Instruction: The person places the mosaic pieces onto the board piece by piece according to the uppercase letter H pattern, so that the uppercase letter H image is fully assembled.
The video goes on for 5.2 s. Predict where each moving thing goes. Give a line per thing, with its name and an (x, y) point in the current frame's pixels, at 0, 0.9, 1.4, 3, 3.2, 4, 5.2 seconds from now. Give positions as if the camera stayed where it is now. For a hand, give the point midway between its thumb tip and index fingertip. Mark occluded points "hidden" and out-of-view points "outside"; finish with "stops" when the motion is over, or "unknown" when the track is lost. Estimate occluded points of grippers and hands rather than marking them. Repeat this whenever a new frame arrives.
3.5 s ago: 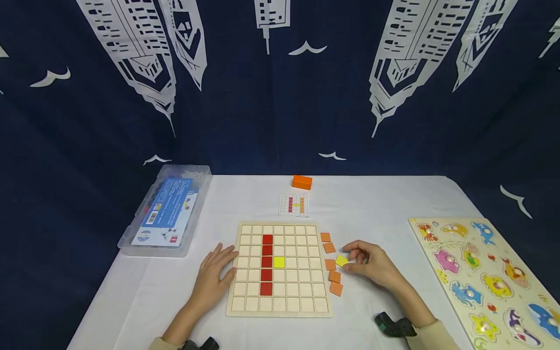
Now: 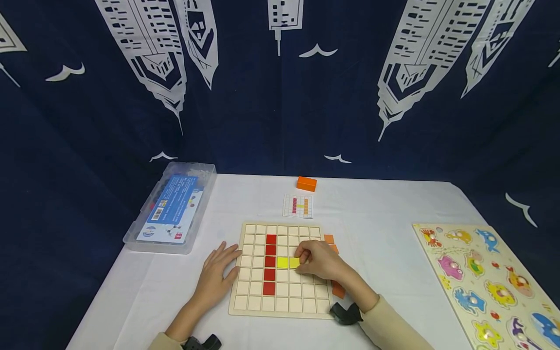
orange square tile: (329, 239) (329, 239) (329, 239) (329, 239) (329, 238) (330, 236) (306, 241)
right hand: (303, 265) (342, 231) (341, 236) (340, 239) (339, 239) (341, 239) (315, 242)

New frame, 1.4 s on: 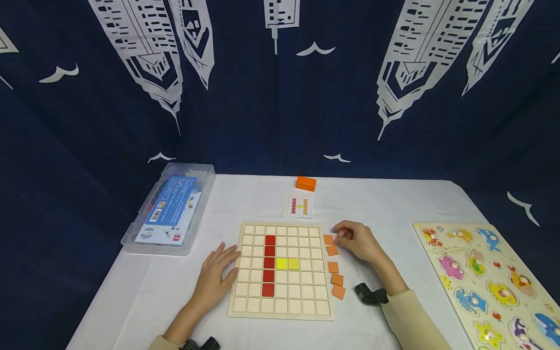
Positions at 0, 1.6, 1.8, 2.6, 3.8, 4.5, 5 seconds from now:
orange square tile: (328, 239) (329, 239) (328, 238) (330, 237) (305, 241) stops
right hand: (341, 236) (340, 239) (339, 239) (341, 239) (315, 243) (341, 233) (347, 244)

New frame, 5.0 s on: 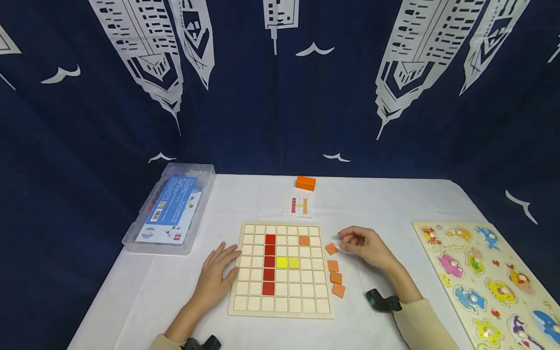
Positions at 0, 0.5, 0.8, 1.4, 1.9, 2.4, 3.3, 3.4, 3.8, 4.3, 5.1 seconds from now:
orange square tile: (332, 249) (332, 249) (332, 249) (332, 249) (332, 247) (331, 242) (305, 249) stops
right hand: (346, 242) (344, 246) (342, 247) (340, 250) (342, 250) (341, 245) (315, 251) (315, 252) (314, 252) (334, 248) (342, 264)

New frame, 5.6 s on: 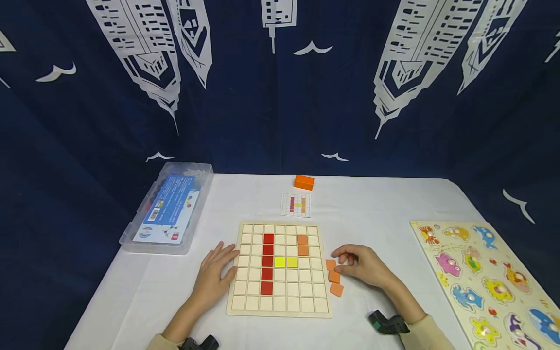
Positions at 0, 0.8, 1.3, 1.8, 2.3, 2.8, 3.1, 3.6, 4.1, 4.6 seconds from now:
orange square tile: (331, 264) (331, 264) (331, 262) (332, 254) (308, 257) (304, 261) stops
right hand: (340, 263) (339, 264) (340, 264) (341, 258) (317, 261) (313, 264) (313, 264) (337, 264) (344, 275) (343, 279)

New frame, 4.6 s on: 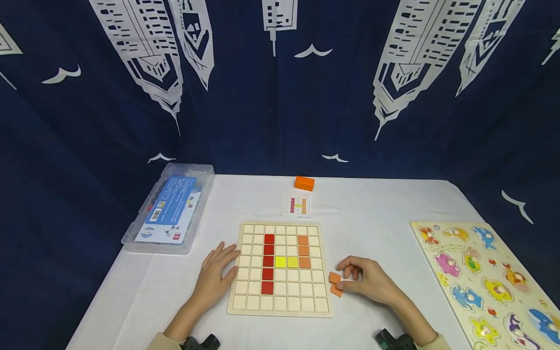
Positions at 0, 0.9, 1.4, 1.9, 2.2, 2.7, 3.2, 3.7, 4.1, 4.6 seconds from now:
orange square tile: (334, 278) (334, 277) (339, 271) (312, 271) (307, 274) stops
right hand: (343, 279) (344, 281) (348, 275) (322, 274) (316, 276) (319, 276) (349, 283) (344, 291) stops

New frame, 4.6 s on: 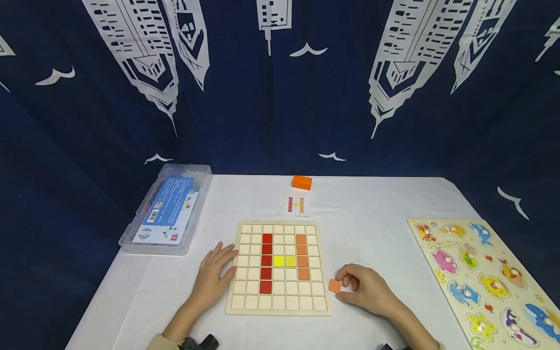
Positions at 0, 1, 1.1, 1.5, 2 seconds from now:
orange square tile: (334, 286) (320, 275) (314, 277) (306, 285) (305, 287)
right hand: (343, 291) (329, 279) (324, 281) (315, 288) (313, 288)

